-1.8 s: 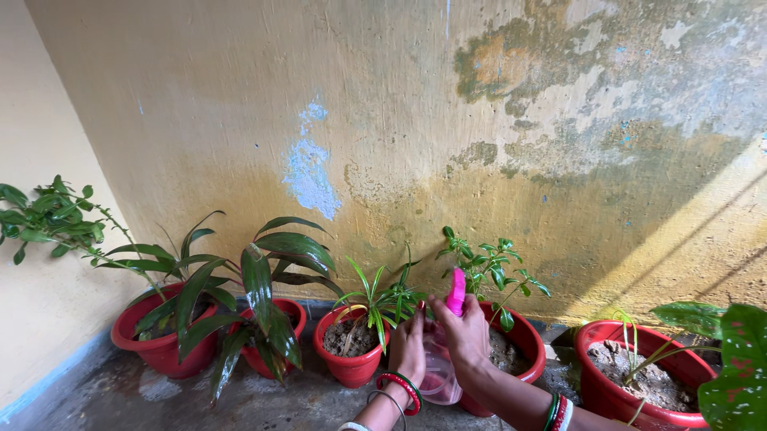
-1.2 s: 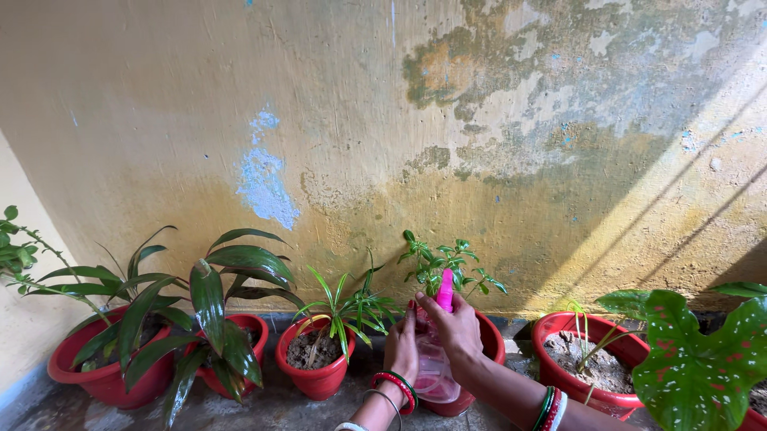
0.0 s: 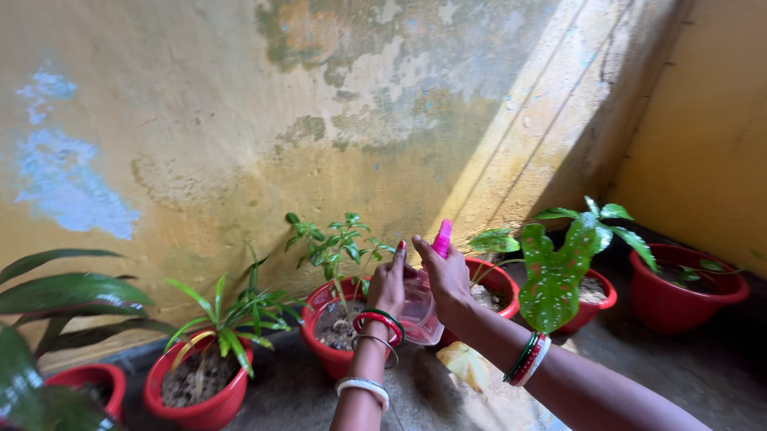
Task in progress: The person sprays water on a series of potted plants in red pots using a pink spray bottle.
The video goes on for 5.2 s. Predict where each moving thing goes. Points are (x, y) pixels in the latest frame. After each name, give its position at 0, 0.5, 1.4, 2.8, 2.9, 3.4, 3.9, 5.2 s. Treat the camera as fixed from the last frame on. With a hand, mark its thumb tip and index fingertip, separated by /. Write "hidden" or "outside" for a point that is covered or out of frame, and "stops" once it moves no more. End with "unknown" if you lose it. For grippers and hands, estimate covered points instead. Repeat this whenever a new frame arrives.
pink spray bottle: (425, 289) (465, 295) (648, 330) (665, 244) (664, 241) (643, 244) (656, 261) (690, 277)
left hand: (400, 245)/(413, 277) (441, 245)/(452, 281) (590, 282)/(601, 289) (677, 260)/(640, 242) (672, 256)/(635, 239) (641, 265)/(596, 253) (671, 286)/(613, 262) (705, 305)/(653, 281)
right hand: (418, 240)/(427, 259) (462, 243)/(464, 256) (626, 276)/(615, 293) (653, 212)/(649, 218) (657, 209)/(655, 215) (643, 216)/(640, 224) (653, 237)/(648, 231) (677, 251)/(680, 253)

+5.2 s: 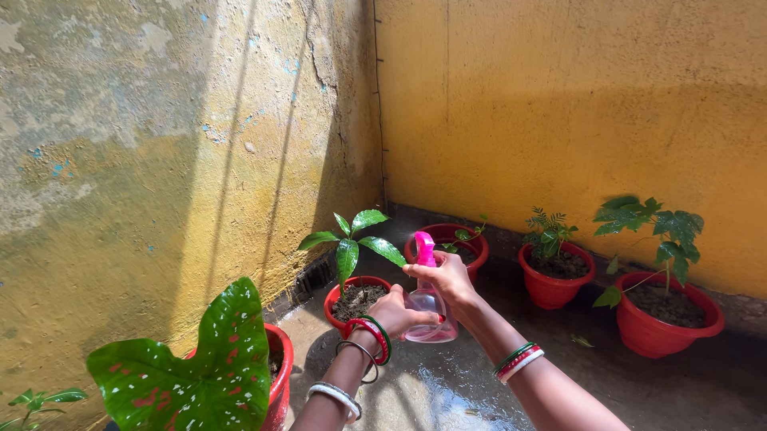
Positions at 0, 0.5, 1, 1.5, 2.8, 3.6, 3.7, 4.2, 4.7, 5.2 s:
pink spray bottle: (427, 291) (438, 284) (463, 280) (478, 282) (554, 278) (589, 275) (597, 274) (622, 283) (609, 276) (576, 275)
left hand: (439, 323)/(404, 302) (444, 316)/(415, 289) (469, 304)/(451, 283) (481, 306)/(460, 278) (560, 301)/(526, 267) (589, 295)/(567, 258) (595, 295)/(576, 257) (615, 302)/(600, 262) (599, 300)/(588, 257) (578, 298)/(561, 260)
right hand: (406, 268)/(416, 265) (416, 262)/(422, 257) (442, 259)/(455, 263) (459, 262)/(470, 267) (539, 252)/(552, 256) (580, 238)/(599, 248) (590, 236)/(607, 248) (617, 245)/(628, 258) (605, 240)/(617, 251) (564, 237)/(583, 242)

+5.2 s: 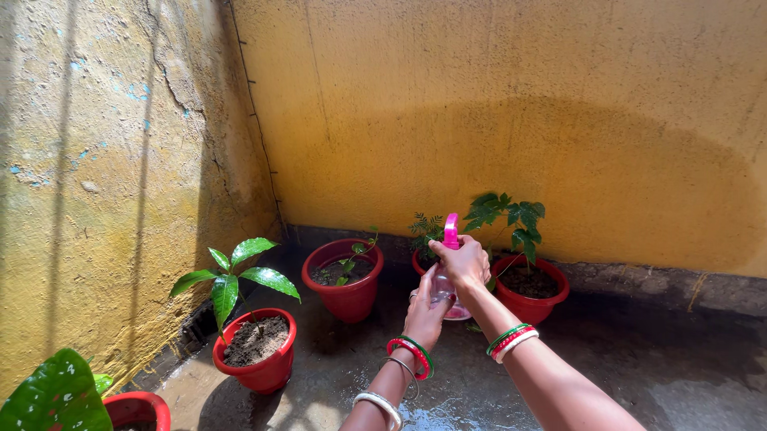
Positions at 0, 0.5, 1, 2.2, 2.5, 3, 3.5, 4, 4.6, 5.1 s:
pink spray bottle: (448, 275) (430, 279) (401, 282) (356, 315) (362, 316) (354, 313) (380, 308) (425, 295) (499, 267) (506, 263)
left hand: (451, 297)/(434, 264) (430, 305)/(417, 272) (407, 308)/(392, 273) (364, 341)/(339, 304) (369, 341)/(338, 313) (370, 339)/(343, 322) (393, 339)/(366, 315) (436, 327)/(407, 299) (506, 293)/(479, 266) (511, 284)/(486, 259)
right hand: (432, 242)/(451, 243) (410, 250)/(430, 251) (383, 253)/(401, 256) (327, 290)/(346, 290) (333, 293)/(351, 293) (325, 287)/(345, 286) (358, 271)/(373, 277) (400, 261)/(418, 272) (480, 235)/(495, 248) (492, 228)/(505, 240)

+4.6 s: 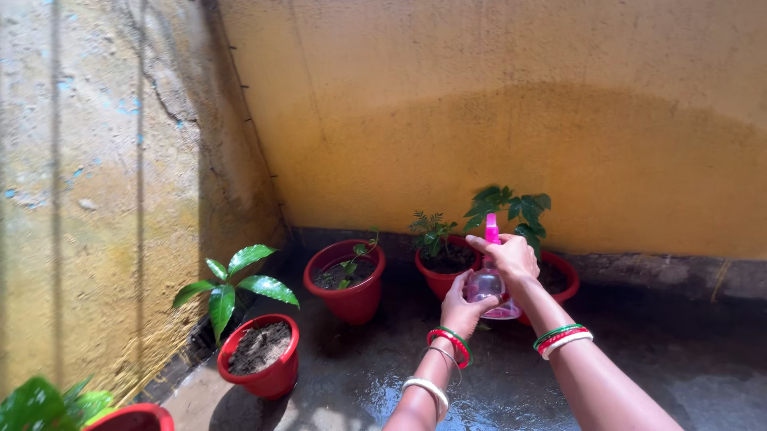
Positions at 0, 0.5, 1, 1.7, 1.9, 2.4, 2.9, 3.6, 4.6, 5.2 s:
pink spray bottle: (490, 273) (498, 268) (455, 283) (433, 291) (434, 294) (413, 304) (362, 316) (330, 335) (278, 377) (258, 420)
left hand: (497, 300)/(470, 271) (503, 290)/(479, 263) (469, 305)/(439, 279) (450, 318)/(417, 288) (451, 320)/(418, 289) (429, 332)/(395, 300) (374, 345)/(346, 314) (349, 362)/(311, 333) (310, 401)/(293, 377) (316, 424)/(286, 403)
right hand: (469, 240)/(486, 253) (483, 232)/(498, 244) (435, 250)/(451, 262) (416, 254)/(430, 265) (418, 258)/(433, 272) (392, 272)/(408, 273) (338, 280)/(357, 289) (303, 306)/(319, 303) (208, 375)/(235, 360) outside/(189, 419)

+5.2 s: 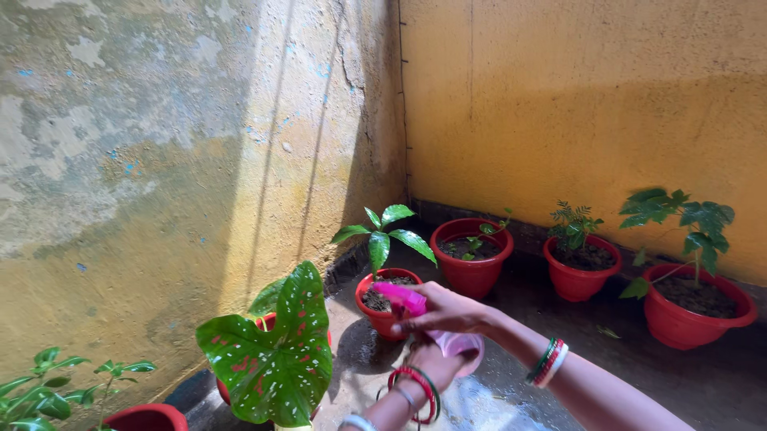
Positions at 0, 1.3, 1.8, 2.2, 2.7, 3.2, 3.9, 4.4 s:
pink spray bottle: (434, 333) (426, 372) (401, 337) (365, 338) (241, 411) outside outside outside
left hand: (474, 350)/(439, 332) (453, 367)/(397, 338) (437, 349)/(378, 323) (411, 357)/(338, 326) (304, 422)/(221, 401) outside outside outside
right hand: (395, 335)/(390, 315) (381, 371)/(384, 348) (358, 318)/(370, 320) (311, 312)/(342, 306) (144, 411)/(188, 389) outside outside outside

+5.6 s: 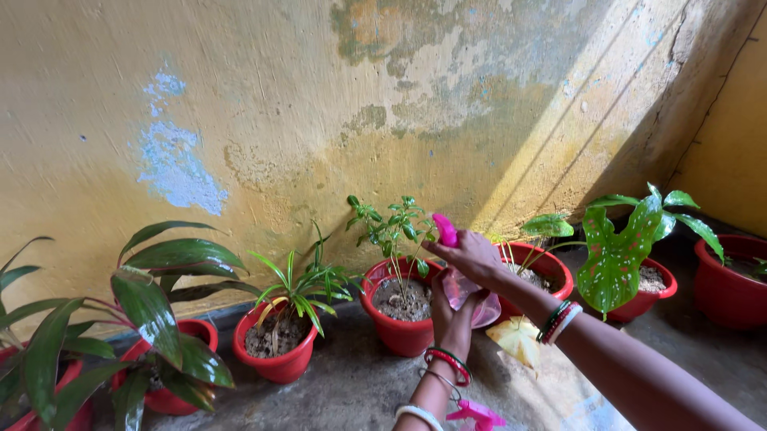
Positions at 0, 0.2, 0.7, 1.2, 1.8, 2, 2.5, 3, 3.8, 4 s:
pink spray bottle: (463, 275) (452, 271) (445, 273) (415, 304) (382, 313) (369, 310) (322, 318) (283, 328) (97, 305) (75, 316)
left hand: (484, 290)/(452, 264) (473, 286)/(443, 260) (466, 285)/(436, 265) (444, 304)/(384, 289) (406, 324)/(378, 304) (392, 325)/(365, 298) (344, 329)/(308, 296) (311, 345)/(285, 303) (135, 298)/(109, 280) (114, 309)/(76, 294)
right hand: (426, 245)/(450, 255) (418, 241)/(441, 255) (412, 241)/(430, 254) (371, 292)/(389, 277) (347, 286)/(372, 292) (333, 287)/(356, 284) (280, 298)/(304, 300) (238, 305)/(267, 301) outside/(47, 295) outside

